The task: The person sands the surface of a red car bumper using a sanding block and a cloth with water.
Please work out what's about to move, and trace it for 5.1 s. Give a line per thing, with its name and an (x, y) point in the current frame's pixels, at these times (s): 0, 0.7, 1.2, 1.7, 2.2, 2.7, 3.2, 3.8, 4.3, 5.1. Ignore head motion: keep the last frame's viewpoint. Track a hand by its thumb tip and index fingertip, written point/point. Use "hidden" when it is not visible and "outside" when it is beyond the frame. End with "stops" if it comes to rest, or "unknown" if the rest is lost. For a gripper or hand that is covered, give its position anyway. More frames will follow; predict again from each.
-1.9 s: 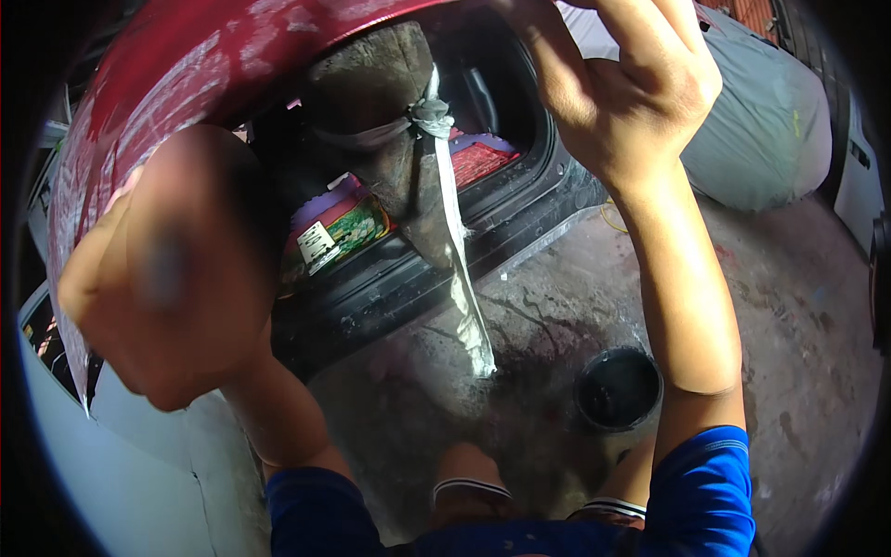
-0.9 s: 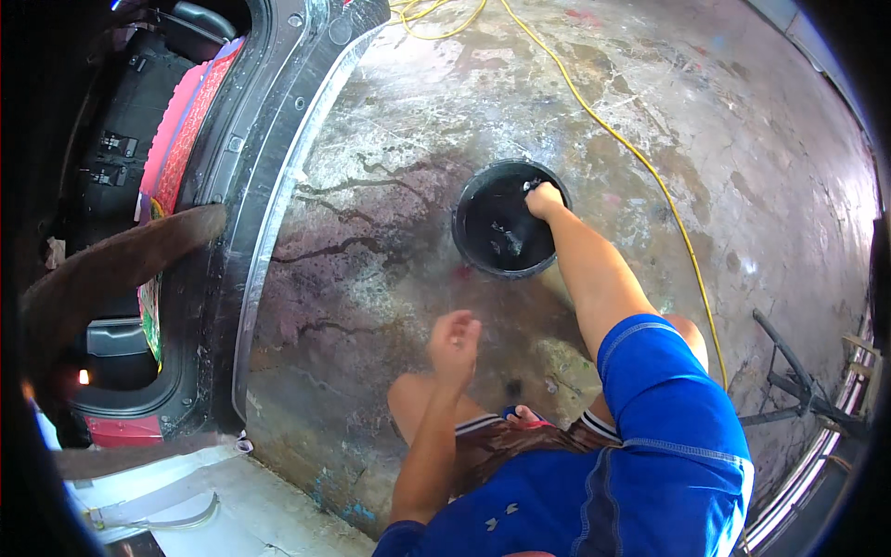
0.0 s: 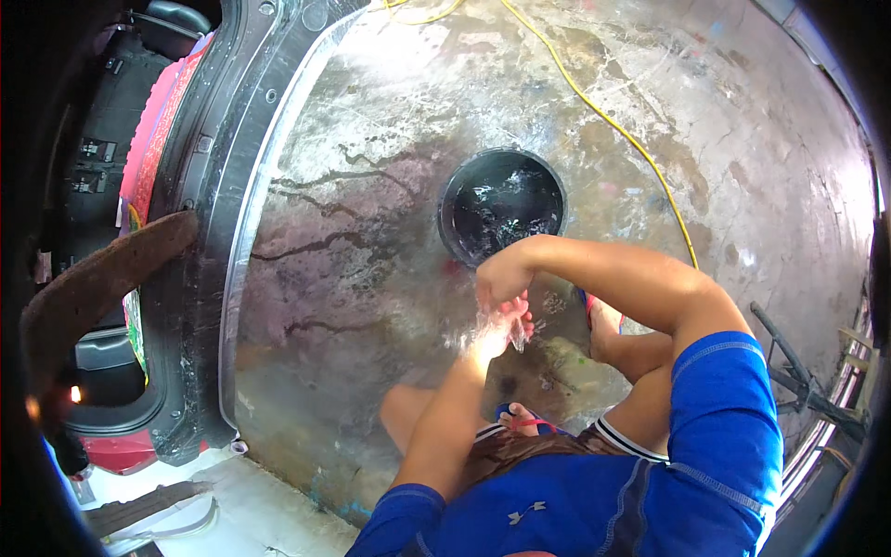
dark fluffy cloth: hidden (467, 291) (577, 445) outside hidden hidden hidden hidden hidden hidden
folded dark sandpaper with yellow backing: hidden hidden hidden hidden hidden hidden (59, 311) (418, 394) (418, 394) outside
left hand: (515, 302)/(527, 313) (451, 278)/(481, 285) (584, 425)/(556, 418) outside unknown
right hand: (496, 304)/(497, 307) (469, 268)/(479, 270) (590, 421)/(587, 415) (514, 533)/(504, 475) unknown

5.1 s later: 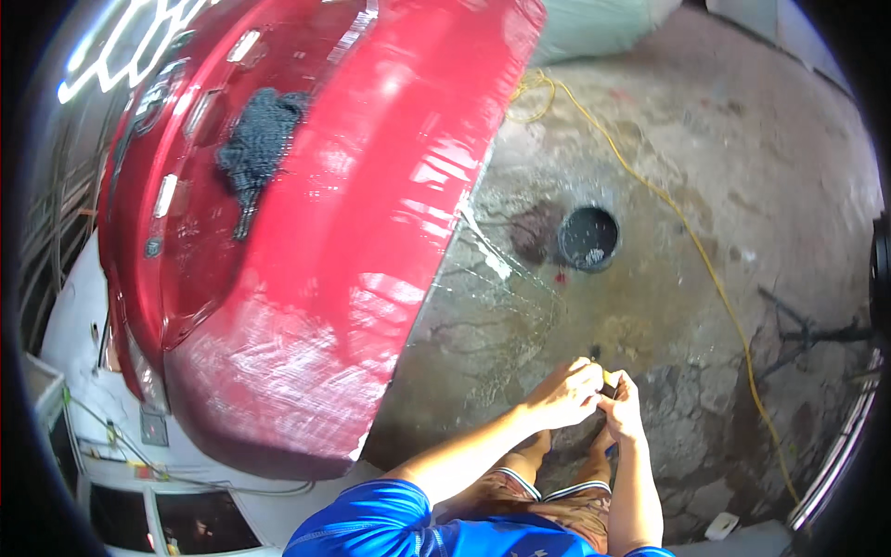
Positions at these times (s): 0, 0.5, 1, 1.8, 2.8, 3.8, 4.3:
dark fluffy cloth: (260, 143) (260, 143) (295, 104) (288, 86) (273, 108) (284, 95) (268, 111)
folded dark sandpaper with yellow backing: (606, 382) (475, 158) (455, 28) (442, 19) (365, 149) (424, 12) (406, 42)
left hand: (592, 399)/(598, 389) (280, 211)/(253, 157) (294, 127)/(275, 91) (296, 101)/(293, 68) (285, 115)/(278, 83) (293, 111)/(287, 76) (285, 125)/(277, 89)
right hand: (589, 396)/(602, 384) (433, 155)/(435, 100) (383, 53)/(428, 26) (371, 52)/(410, 22) (318, 187)/(335, 127) (374, 40)/(400, 6) (362, 43)/(380, 11)

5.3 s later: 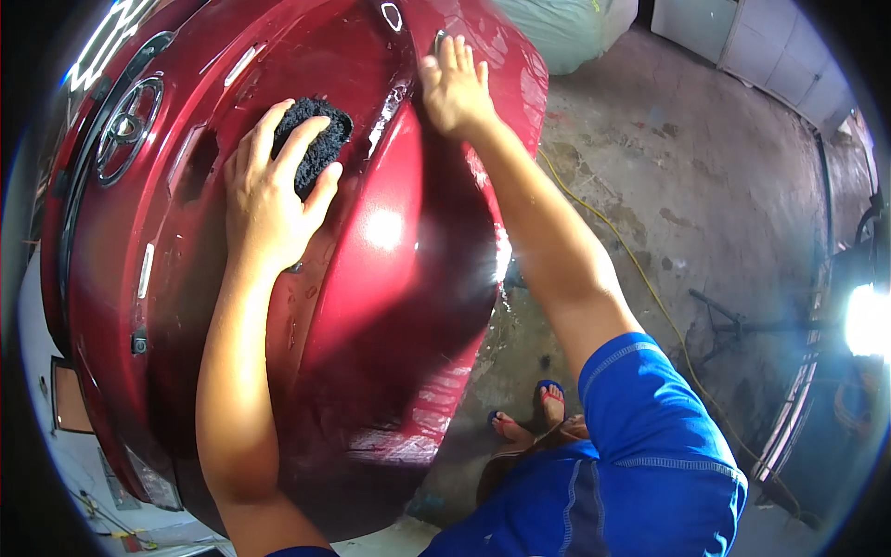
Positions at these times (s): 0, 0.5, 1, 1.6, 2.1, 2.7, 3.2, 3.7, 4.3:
dark fluffy cloth: (310, 139) (283, 157) (289, 149) (294, 147) (286, 155) (312, 136) (291, 148) (298, 170) (311, 150)
folded dark sandpaper with yellow backing: (441, 46) (391, 170) (394, 271) (426, 135) (365, 279) (447, 94) (354, 213) (336, 287) (322, 371)
left hand: (323, 170)/(315, 123) (305, 176)/(296, 132) (304, 171)/(297, 128) (312, 170)/(307, 126) (310, 175)/(305, 132) (329, 162)/(326, 118) (313, 169)/(305, 127) stops
right hand: (410, 82)/(437, 53) (378, 219)/(412, 161) (395, 281)/(413, 217) (404, 175)/(440, 130) (364, 310)/(381, 237) (411, 147)/(442, 101) (356, 272)/(361, 203) (331, 368)/(307, 306) (339, 413)/(304, 364)

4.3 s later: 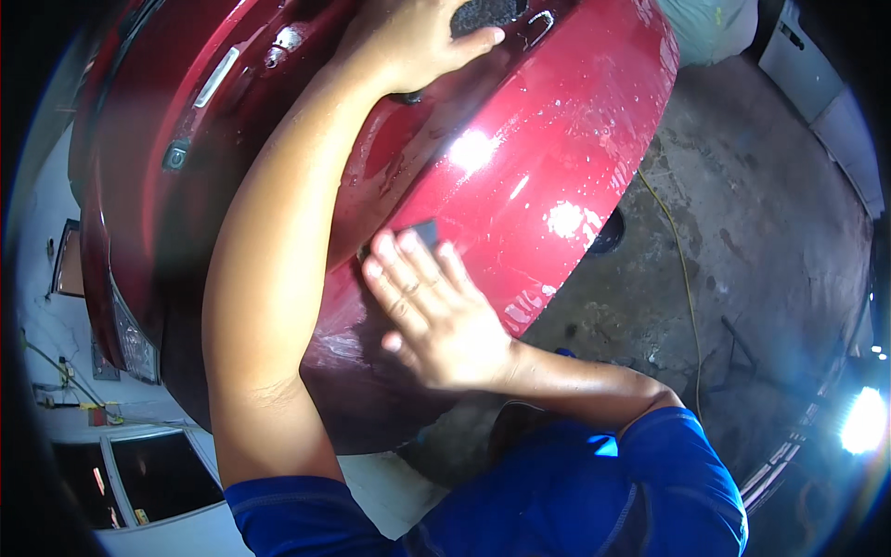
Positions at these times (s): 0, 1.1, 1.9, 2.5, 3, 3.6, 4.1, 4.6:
dark fluffy cloth: (486, 14) hidden (500, 26) (541, 49) (387, 37) (343, 81) (404, 84) (367, 75)
folded dark sandpaper with yellow backing: (412, 240) (449, 141) (575, 155) (607, 131) (474, 89) (437, 117) (378, 183) (329, 249)
left hand: (488, 30)/outside (471, 21)/outside (551, 153)/(554, 122) (534, 75)/(535, 29) (344, 52)/(385, 11) (362, 108)/(373, 53) (404, 89)/(405, 45) (363, 94)/(369, 51)
right hand: (410, 297)/(396, 224) (439, 226)/(443, 140) (608, 163)/(589, 144) (611, 144)/(620, 93) (417, 170)/(462, 92) (446, 158)/(485, 89) (549, 69)/(574, 28) (346, 310)/(335, 229)

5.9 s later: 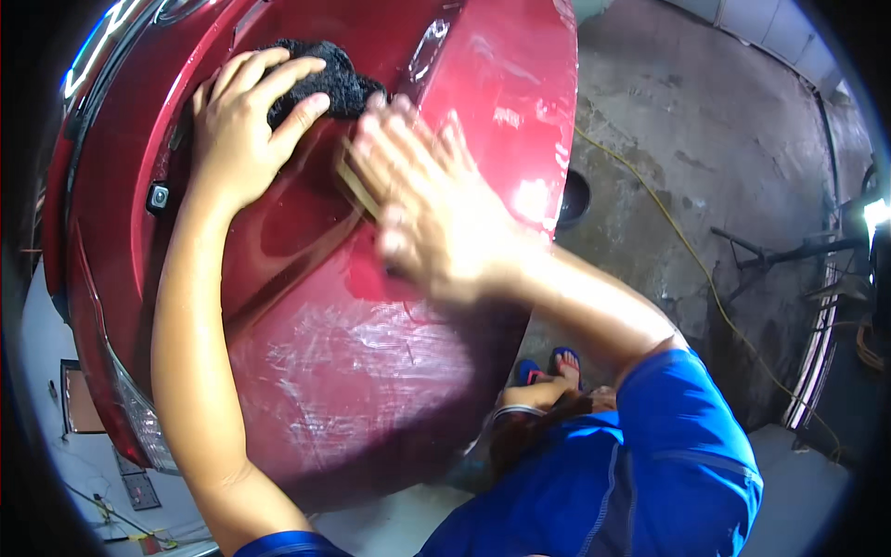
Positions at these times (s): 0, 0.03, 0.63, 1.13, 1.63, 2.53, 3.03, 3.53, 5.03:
dark fluffy cloth: (323, 84) (322, 80) (329, 69) (319, 79) (324, 77) (291, 88) stops
folded dark sandpaper with yellow backing: (358, 175) (388, 86) (512, 100) (482, 77) (504, 117) (457, 120) (420, 177) (454, 208) (484, 199)
left hand: (319, 90)/(316, 54) (326, 84)/(322, 49) (316, 89)/(314, 53) (306, 96)/(304, 60) (307, 95)/(306, 57) (426, 158)/(388, 23) (396, 156)/(382, 155) (398, 224)/(410, 135) (393, 192)/(424, 135)
right hand: (403, 126)/(412, 50) (425, 77)/(443, 14) (509, 156)/(511, 110) (480, 137)/(493, 90) (472, 176)/(497, 117) (493, 139)/(509, 75) (455, 138)/(457, 149) (506, 149)/(429, 164) (545, 196)/(490, 140)

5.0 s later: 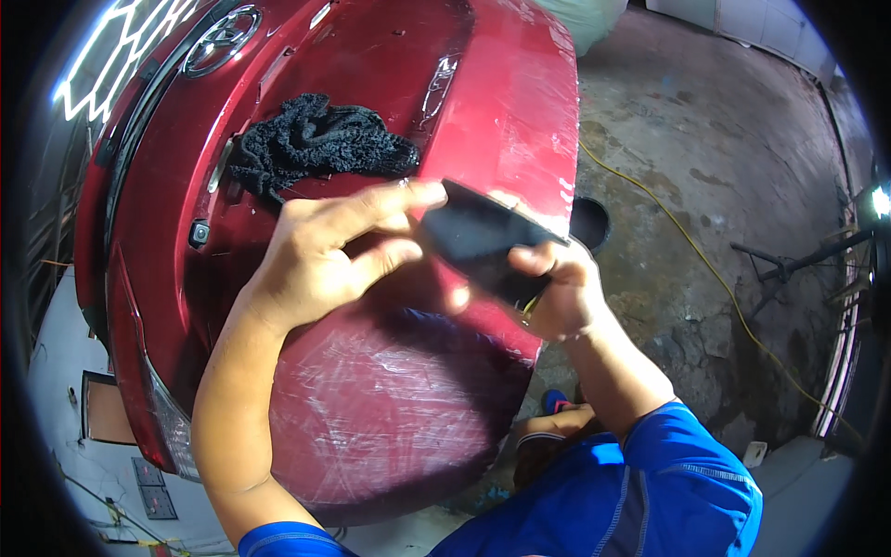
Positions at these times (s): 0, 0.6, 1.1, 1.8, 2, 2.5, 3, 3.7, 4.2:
dark fluffy cloth: (317, 143) (349, 136) (347, 141) (307, 147) (307, 147) (307, 147) (332, 133) (352, 140) (342, 148)
folded dark sandpaper with yellow backing: (483, 244) (481, 64) (479, 144) (424, 231) (436, 234) (441, 216) (494, 132) (493, 88) (486, 161)
left hand: (405, 241)/(426, 192) (342, 155)/(319, 108) (346, 166)/(328, 110) (407, 229)/(400, 208) (408, 227)/(402, 210) (389, 224)/(410, 187) (376, 199)/(377, 154) (354, 172)/(338, 124) (350, 174)/(336, 127)
right hand: (535, 238)/(487, 190) (476, 70)/(501, 39) (474, 160)/(501, 116) (457, 224)/(447, 204) (463, 215)/(460, 209) (465, 190)/(488, 154) (487, 205)/(494, 146) (483, 95)/(499, 67) (483, 188)/(490, 143)

